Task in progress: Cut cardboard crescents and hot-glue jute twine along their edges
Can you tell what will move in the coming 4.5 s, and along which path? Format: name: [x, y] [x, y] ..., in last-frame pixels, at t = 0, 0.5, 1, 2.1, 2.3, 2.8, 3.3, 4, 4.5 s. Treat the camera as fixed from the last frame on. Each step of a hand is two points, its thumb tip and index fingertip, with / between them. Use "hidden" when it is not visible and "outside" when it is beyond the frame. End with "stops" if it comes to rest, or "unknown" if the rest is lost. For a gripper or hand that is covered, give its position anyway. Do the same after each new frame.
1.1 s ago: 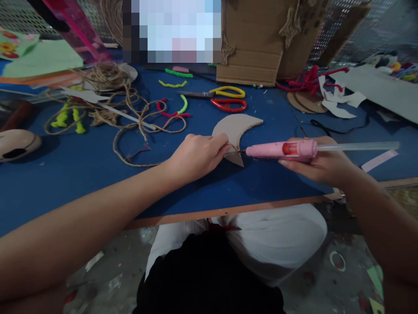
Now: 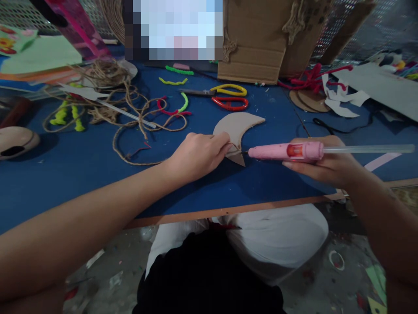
pink hot glue gun: [293, 153] [293, 151] [294, 152] [296, 153] [299, 155] [298, 154] [299, 155] [331, 127] [304, 101]
right hand: [285, 163]/[293, 163] [286, 164]/[294, 162] [287, 165]/[297, 163] [290, 166]/[299, 166] [295, 169]/[306, 169] [293, 167]/[305, 166] [294, 168]/[305, 167] [304, 146]/[304, 140] [292, 116]/[294, 114]

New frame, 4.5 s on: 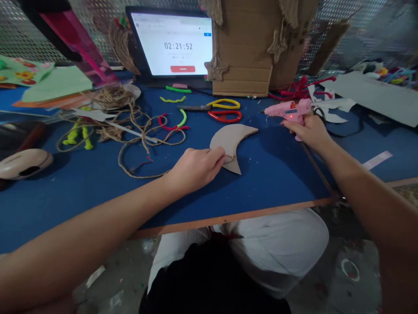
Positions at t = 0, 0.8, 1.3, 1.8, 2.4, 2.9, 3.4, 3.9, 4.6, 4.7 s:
cardboard crescent: [227, 142] [224, 143] [225, 143] [220, 146] [217, 148] stops
long jute twine strand: [140, 177] [147, 173] [143, 166] [157, 166] [159, 166] [157, 168] stops
left hand: [225, 158]/[221, 158] [225, 163]/[224, 161] [218, 164]/[222, 160] [209, 175]/[219, 169] [209, 184]/[215, 175] [211, 189]/[218, 176] [210, 190]/[218, 177] [211, 191]/[218, 177] [208, 193]/[218, 178] [207, 193]/[218, 178]
right hand: [283, 125]/[285, 123] [232, 138]/[234, 140] [238, 136]/[235, 137] [229, 155]/[229, 150] [223, 162]/[225, 152] [223, 162]/[225, 152] [221, 165]/[224, 152] [217, 169]/[222, 152] [217, 172]/[222, 152] [217, 172]/[222, 152]

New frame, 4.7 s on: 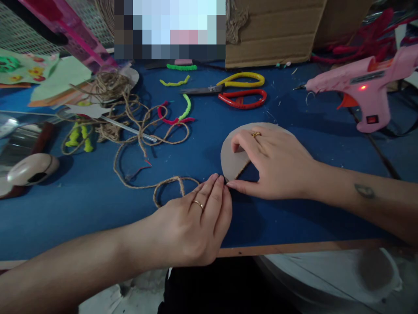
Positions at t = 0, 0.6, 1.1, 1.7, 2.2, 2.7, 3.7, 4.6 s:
cardboard crescent: [230, 153] [229, 154] [230, 153] [232, 153] [232, 153] [232, 155] [212, 216] [189, 213]
long jute twine strand: [144, 187] [142, 188] [140, 188] [139, 188] [137, 191] [105, 206] [102, 232] [48, 210]
left hand: [216, 216]/[231, 194] [218, 214]/[230, 194] [217, 212]/[230, 192] [218, 214]/[230, 193] [218, 211]/[230, 193] [215, 199]/[220, 192] [117, 126]/[110, 74] [181, 164]/[191, 147]
right hand: [231, 183]/[238, 154] [230, 185]/[238, 154] [239, 167]/[241, 152] [246, 159]/[243, 148] [242, 164]/[241, 148] [245, 182]/[237, 157] [202, 192]/[220, 177] [349, 142]/[334, 156]

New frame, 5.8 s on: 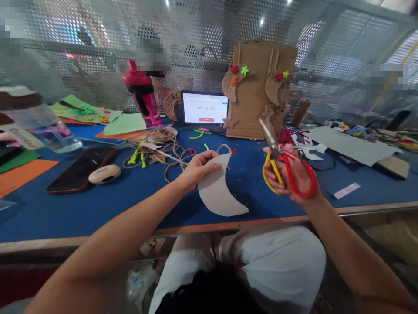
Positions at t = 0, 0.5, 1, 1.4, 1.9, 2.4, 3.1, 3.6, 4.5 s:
cardboard crescent: [215, 189] [215, 194] [206, 199] [202, 202] [199, 206] [198, 206] [196, 206] [196, 205] [203, 193]
red and yellow handled scissors: [281, 164] [262, 193] [268, 199] [274, 204] [274, 209] [275, 212] [275, 214] [275, 216] [277, 213]
left hand: [225, 165]/[218, 162] [226, 168]/[219, 165] [223, 175]/[224, 176] [223, 183]/[224, 182] [221, 189]/[224, 189] [221, 191]/[224, 192] [221, 193]/[223, 192] [221, 193]/[222, 192] [227, 179]/[220, 182]
right hand: [292, 155]/[261, 169] [266, 196]/[249, 196] unknown

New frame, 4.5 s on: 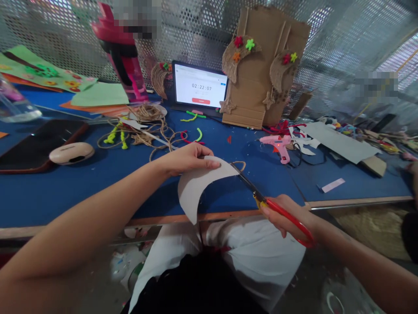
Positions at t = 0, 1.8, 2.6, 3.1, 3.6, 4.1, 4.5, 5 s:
cardboard crescent: [193, 182] [189, 181] [191, 181] [212, 160] [193, 138] [183, 132] [179, 134] [187, 135]
red and yellow handled scissors: [269, 205] hidden [267, 207] [293, 187] [248, 149] [203, 129] [219, 147] [219, 147]
left hand: [221, 168]/[213, 171] [218, 167]/[212, 168] [218, 166]/[210, 168] [217, 153]/[211, 150] [215, 171]/[220, 176] [216, 170]/[213, 173] [217, 163]/[215, 166] [221, 165]/[219, 164]

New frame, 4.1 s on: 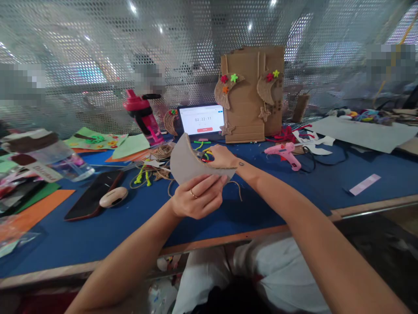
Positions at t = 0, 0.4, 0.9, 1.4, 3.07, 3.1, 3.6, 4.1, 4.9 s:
cardboard crescent: [188, 166] [187, 166] [194, 166] [194, 166] [189, 166] [189, 164] [190, 166] [211, 173] [245, 190]
red and yellow handled scissors: [208, 156] [218, 165] stops
left hand: [222, 192]/[220, 196] [221, 186]/[220, 189] [227, 186]/[225, 186] [228, 185]/[225, 185] [217, 170]/[221, 169] [217, 170]/[221, 169] [221, 172]/[222, 171] [232, 186]/[239, 184] [249, 212]/[257, 210]
right hand: [205, 163]/[207, 158] [222, 164]/[222, 167] [234, 168]/[234, 170] [233, 168]/[236, 170] [275, 272]/[262, 283] [266, 282]/[253, 293] unknown

